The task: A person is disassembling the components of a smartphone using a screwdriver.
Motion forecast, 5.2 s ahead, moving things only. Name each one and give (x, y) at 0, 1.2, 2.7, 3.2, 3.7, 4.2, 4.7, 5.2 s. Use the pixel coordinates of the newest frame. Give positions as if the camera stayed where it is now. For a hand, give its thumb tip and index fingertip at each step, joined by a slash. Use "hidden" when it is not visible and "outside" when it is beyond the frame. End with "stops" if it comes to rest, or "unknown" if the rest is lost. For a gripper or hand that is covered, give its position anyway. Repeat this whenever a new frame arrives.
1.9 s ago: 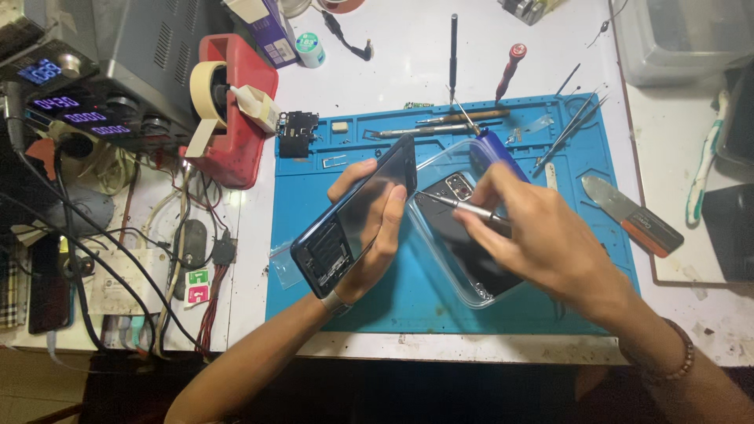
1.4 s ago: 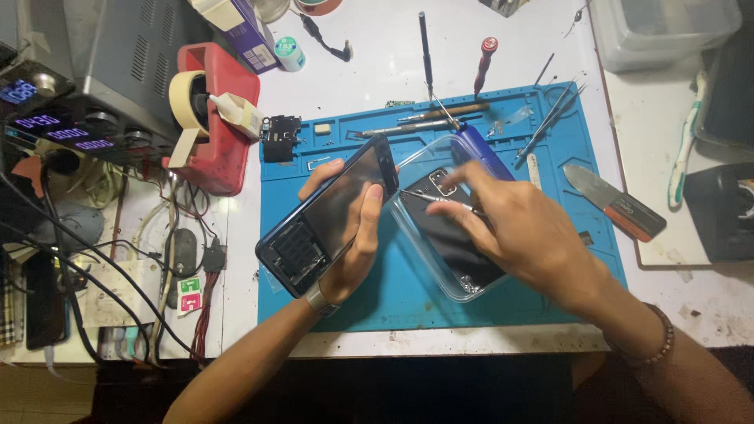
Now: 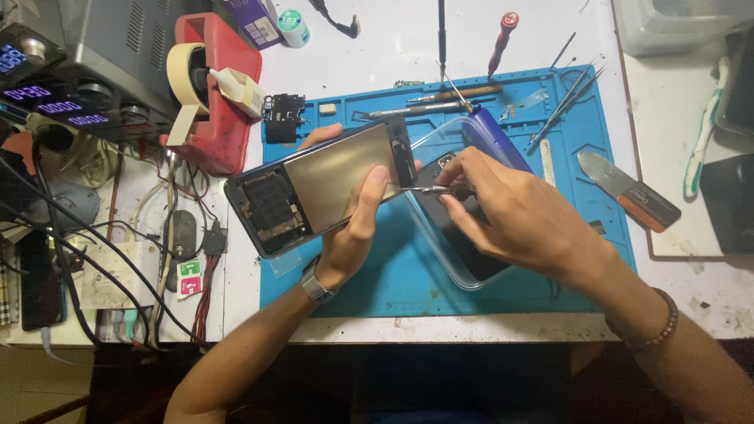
smartphone with back removed: (320, 186) (333, 169) (328, 155) (362, 181) (378, 194) (328, 154) (290, 143) (323, 163)
silver precision screwdriver: (442, 190) (485, 170) (589, 95) (590, 134) stops
clear plastic tray holding phone back cover: (455, 218) (455, 218) (455, 218) (455, 218) (455, 218) (455, 218) (404, 163) (428, 150)
left hand: (381, 179)/(412, 164) (388, 171)/(419, 163) (352, 195)/(381, 142) (368, 214)/(410, 151) (380, 229)/(430, 167) (337, 171)/(363, 121) (285, 154)/(317, 93) (321, 179)/(371, 132)
right hand: (444, 211)/(450, 188) (462, 194)/(463, 167) (572, 109)/(578, 100) (577, 92)/(590, 83) (495, 133)/(513, 145) (490, 172)/(504, 145) (427, 115)/(429, 94) (470, 124)/(488, 133)

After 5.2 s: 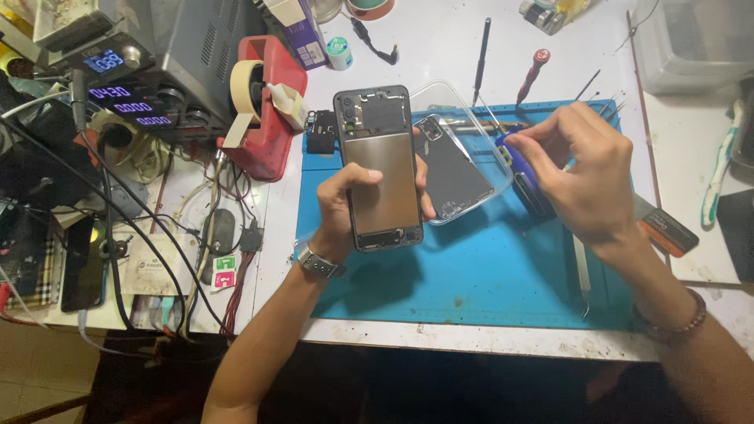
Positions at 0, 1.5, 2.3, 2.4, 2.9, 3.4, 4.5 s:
smartphone with back removed: (378, 167) (457, 42) (452, 64) (461, 67) (465, 68) (467, 63) (413, 56)
thin wire SIM ejector pin: (634, 28) (634, 28) (611, 20) (580, 27) (564, 24) outside (633, 36)
left hand: (378, 180)/(421, 144) (488, 48)/(478, 57) (477, 50)/(442, 57) (487, 56)/(489, 67) (490, 61)/(486, 67) (500, 57)/(446, 57) (462, 70)/(383, 54)
right hand: (509, 142)/(525, 152) outside (607, 34)/(610, 14) (571, 50)/(574, 37) (547, 55)/(535, 54) (552, 58)/(542, 58) (619, 139)/(652, 131)

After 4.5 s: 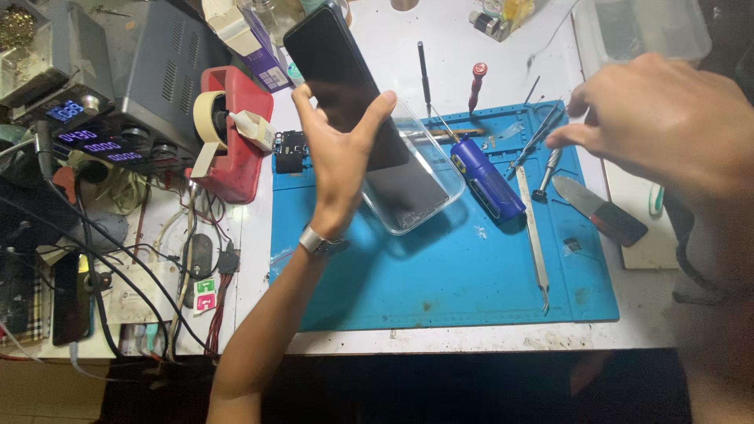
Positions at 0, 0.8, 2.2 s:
smartphone with back removed: (345, 88) (333, 120) (326, 126)
left hand: (387, 100)/(322, 86) (368, 139)/(309, 110) (361, 142)/(308, 121)
right hand: (544, 148)/(576, 138) (381, 191)/(372, 178) (378, 183)/(367, 177)

